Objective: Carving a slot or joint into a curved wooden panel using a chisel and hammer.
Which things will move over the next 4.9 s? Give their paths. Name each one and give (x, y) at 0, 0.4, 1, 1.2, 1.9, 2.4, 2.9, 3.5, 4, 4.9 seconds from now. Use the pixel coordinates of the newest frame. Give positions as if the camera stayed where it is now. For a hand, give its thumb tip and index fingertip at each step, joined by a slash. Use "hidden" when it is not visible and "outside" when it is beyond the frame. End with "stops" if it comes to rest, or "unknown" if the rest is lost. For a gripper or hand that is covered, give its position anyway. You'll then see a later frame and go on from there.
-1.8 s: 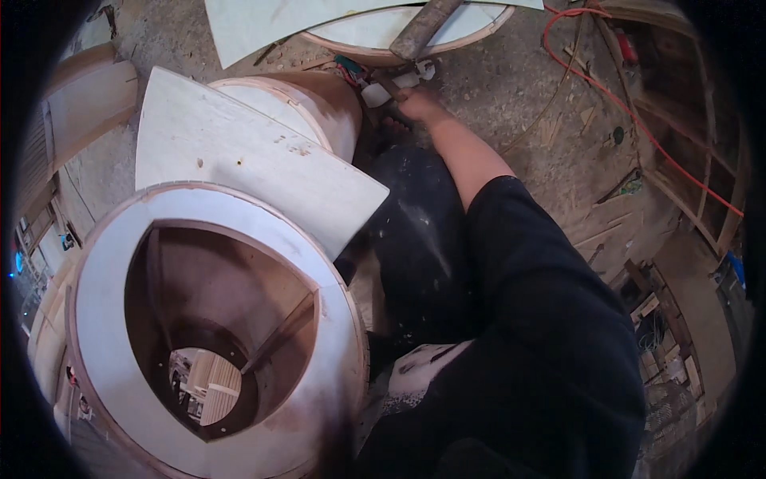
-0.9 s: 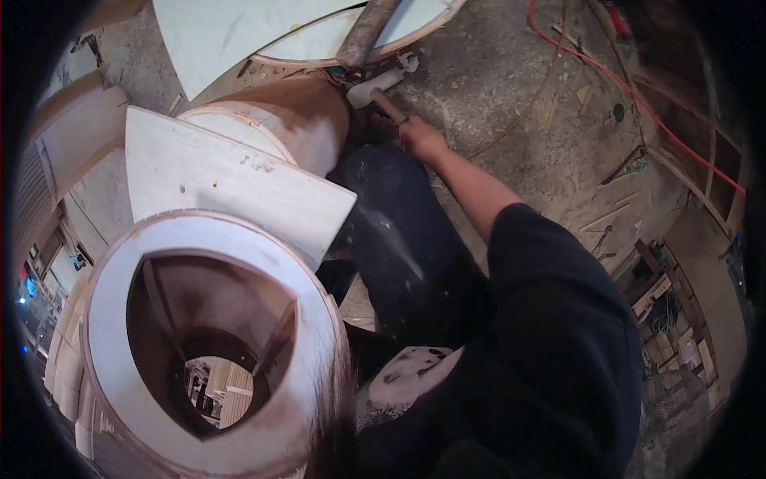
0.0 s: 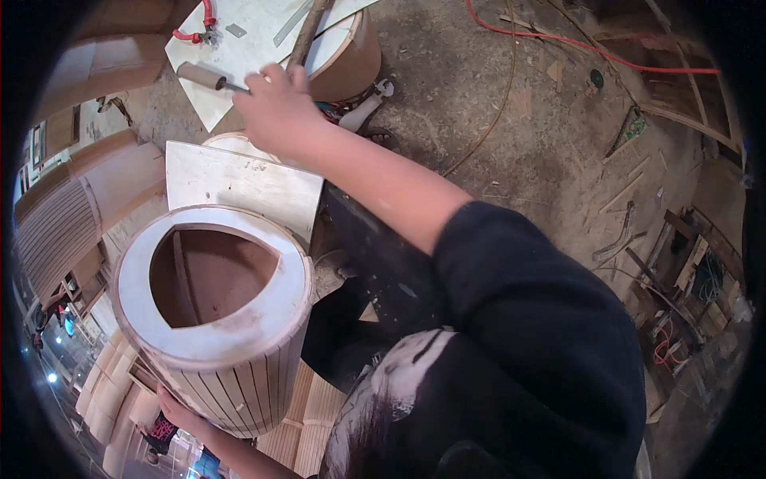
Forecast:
slatted wooden barrel-shaped shell: (218, 314) (228, 367) (235, 382) (241, 367) (250, 296) (240, 311) (239, 310) (244, 306) (242, 308) (248, 301)
knife with wooden handle: (225, 84) (242, 118) (242, 118) (242, 118) (242, 118) (228, 92) (213, 64) (226, 61) stops
white plastic glue bottle: (360, 114) (360, 114) (389, 106) (399, 103) outside outside stops
left hand: (159, 391)/(160, 380) (152, 392)/(152, 386) (154, 376)/(151, 370) (163, 387)/(158, 379) (184, 386)/(178, 375) (192, 386)/(185, 377) stops
right hand: (254, 113)/(245, 104) (373, 135)/(368, 125) (375, 110)/(383, 98) (392, 106)/(417, 89) outside (248, 130)/(225, 114) (240, 86)/(194, 55) (264, 51)/(253, 25) (308, 40)/(320, 8) (403, 12)/(398, 14)

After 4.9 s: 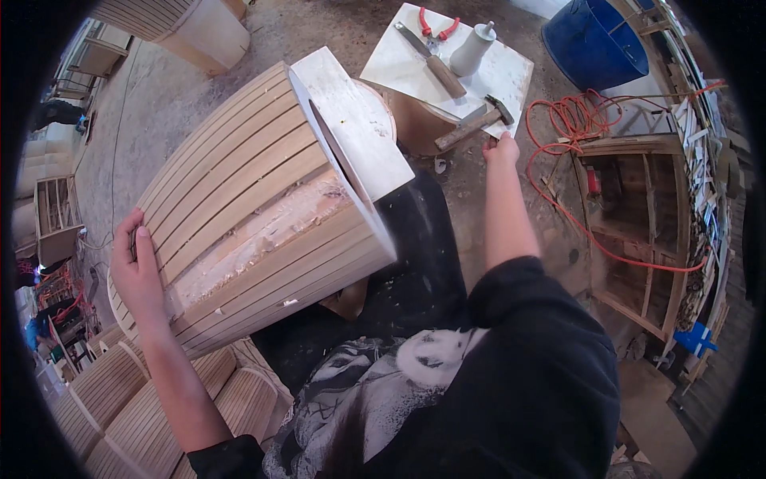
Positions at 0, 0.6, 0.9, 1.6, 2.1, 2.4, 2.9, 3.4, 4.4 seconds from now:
slatted wooden barrel-shaped shell: (254, 216) (247, 205) (210, 269) (167, 374) (167, 374) (167, 374) (215, 273) (227, 330) (243, 394)
claw hammer with wooden handle: (475, 125) (484, 133) (511, 152) (365, 308) (337, 294) (506, 173) (435, 178) (529, 224) (476, 281)
thin flat metal chisel blade: hidden hidden hidden hidden hidden (168, 284) hidden hidden (327, 119)
left hand: (138, 229)/(139, 215) (151, 206)/(149, 195) (172, 199)/(174, 202) (298, 345)/(332, 317) (297, 329)/(317, 317) (158, 348)/(161, 346) (152, 299)/(156, 296) (144, 341)/(147, 333) (286, 211)/(280, 192)
right hand: (506, 132)/(501, 130) (478, 125)/(462, 125) (500, 135)/(500, 143) (365, 386)/(347, 352) (328, 339)/(322, 325) (461, 202)/(449, 194) (418, 152)/(396, 143) (500, 246)/(478, 221) (385, 332)/(405, 305)

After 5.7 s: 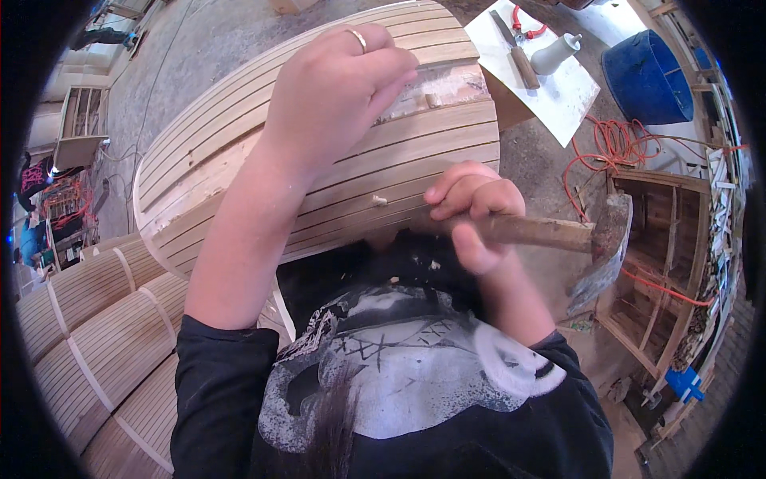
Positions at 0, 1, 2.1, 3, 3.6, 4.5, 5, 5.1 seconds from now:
slatted wooden barrel-shaped shell: (326, 144) (232, 198) (258, 193) (234, 226) (254, 206) (260, 190) stops
claw hammer with wooden handle: (545, 234) (543, 220) hidden (517, 190) (496, 142) (513, 116) (449, 114) (491, 105)
thin flat metal chisel blade: hidden (314, 101) (326, 90) (325, 92) (327, 92) (339, 87) (336, 96) (341, 88)
left hand: (406, 74)/(407, 65) (302, 103)/(297, 98) (329, 93)/(327, 82) (305, 101)/(296, 102) (304, 98)/(292, 102) (311, 99)/(299, 101) stops
right hand: (449, 227)/(475, 216) (463, 215)/(488, 199) unknown

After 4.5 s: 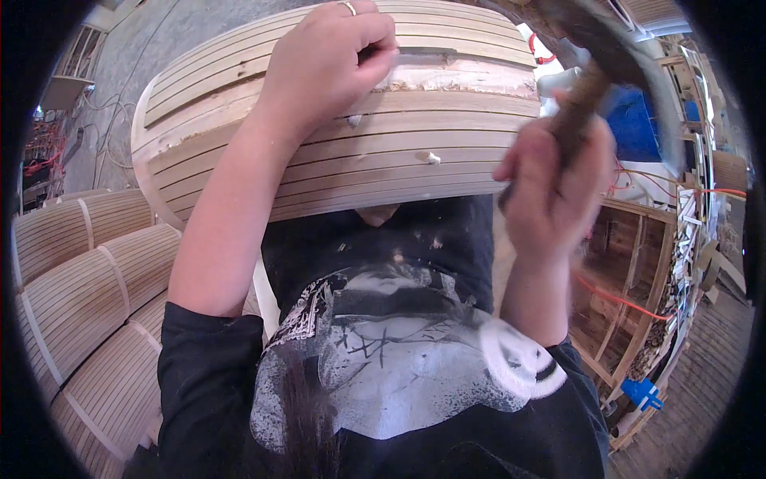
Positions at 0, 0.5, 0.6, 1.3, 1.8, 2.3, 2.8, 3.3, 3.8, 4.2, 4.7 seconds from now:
slatted wooden barrel-shaped shell: (341, 110) (336, 118) (335, 115) (336, 115) (305, 117) (315, 114) (316, 118) (320, 116) (312, 122) (306, 126) (293, 131)
claw hammer with wooden handle: (577, 110) (506, 101) (552, 101) (502, 90) (528, 113) (531, 110) (532, 116) (528, 115) (531, 114) (557, 131) (482, 85)
thin flat metal chisel blade: (421, 51) (416, 58) (419, 53) (408, 58) (318, 45) (234, 48) (336, 56) (338, 61) (331, 63) (343, 62) (340, 64)
left hand: (391, 53)/(378, 51) (388, 51)/(368, 53) (389, 55)/(371, 55) (373, 62)/(363, 59) (428, 51)/(415, 56) (208, 70)/(204, 65) (294, 66)/(295, 60) (303, 70)/(302, 63) (317, 66)/(309, 64) (317, 63)/(311, 62) (312, 66)/(303, 65)
right hand: (529, 131)/(541, 93) (490, 124)/(500, 109) (512, 119)/(517, 101) (485, 120)/(482, 117) (528, 112)/(507, 93) (528, 119)/(508, 98) (524, 133)/(505, 111) (521, 131)/(500, 110) (519, 133)/(501, 111) (522, 140)/(519, 105) (432, 128)/(442, 111)

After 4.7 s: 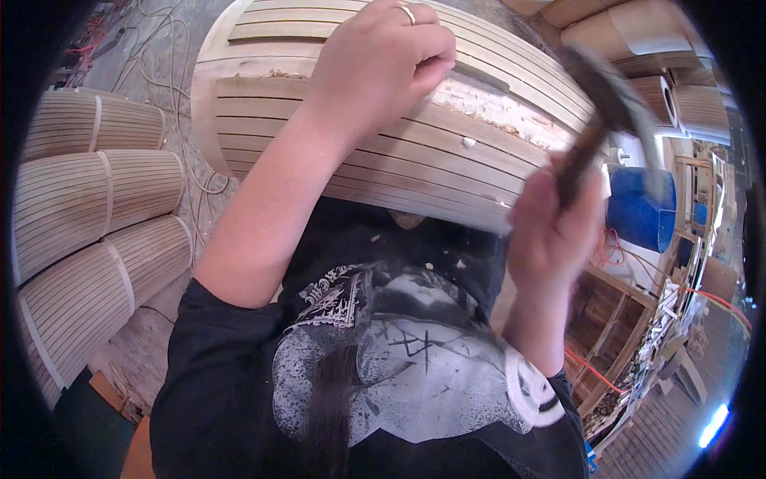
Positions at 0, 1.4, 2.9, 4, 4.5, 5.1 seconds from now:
slatted wooden barrel-shaped shell: (401, 110) (413, 110) (412, 108) (402, 113) (406, 113) (460, 118)
claw hammer with wooden handle: (584, 153) (565, 143) (563, 158) (504, 122) (582, 169) (596, 220)
thin flat metal chisel blade: (476, 74) (475, 74) (409, 55) (415, 59) (488, 89) (563, 135)
left hand: (448, 61)/(442, 55) (441, 60)/(439, 56) (368, 42)/(373, 34) (375, 47)/(379, 42) (241, 13)/(252, 4) (529, 120)/(539, 114)
right hand: (533, 169)/(540, 157) (553, 152)/(541, 143) (549, 173)/(533, 152) (490, 149)/(498, 154) (591, 175)/(569, 158) (595, 230)/(588, 207)

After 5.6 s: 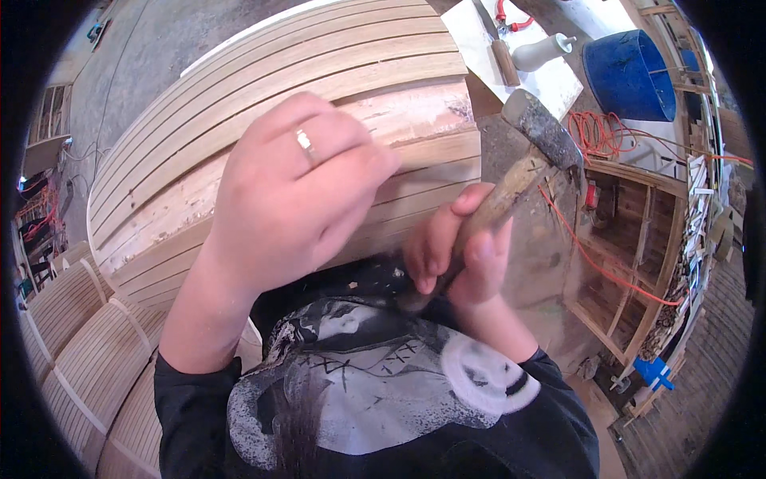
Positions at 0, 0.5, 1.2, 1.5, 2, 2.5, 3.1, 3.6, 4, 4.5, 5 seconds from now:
slatted wooden barrel-shaped shell: (287, 150) (300, 140) (287, 150) (289, 149) (261, 179) (261, 181) (258, 177) (256, 179) (260, 184) stops
claw hammer with wooden handle: (503, 201) (503, 209) (497, 212) (501, 212) (510, 192) (598, 258) (531, 176) (477, 163) (491, 161) (517, 185) (518, 167)
thin flat metal chisel blade: (421, 164) (431, 145) (427, 158) (440, 152) (436, 132) (436, 125) (424, 117) (407, 108) (415, 114) (416, 106) (407, 106)
left hand: (372, 167)/(388, 156) (371, 166)/(389, 152) (360, 188)/(387, 165) (366, 180)/(396, 159) (389, 149)/(406, 137) (390, 137)/(401, 127) (382, 122)/(371, 120) (387, 115)/(373, 110) (380, 118)/(360, 112) (368, 120)/(354, 119) (359, 120)/(343, 117)
right hand: (488, 242)/(462, 199) (490, 256)/(463, 209) (482, 259)/(455, 213) (485, 250)/(461, 207) (479, 227)/(501, 198) (546, 255)/(548, 225) (500, 213)/(520, 204) (482, 188)/(508, 178) (480, 189)/(507, 189) (489, 202)/(517, 189) (476, 203)/(507, 188)

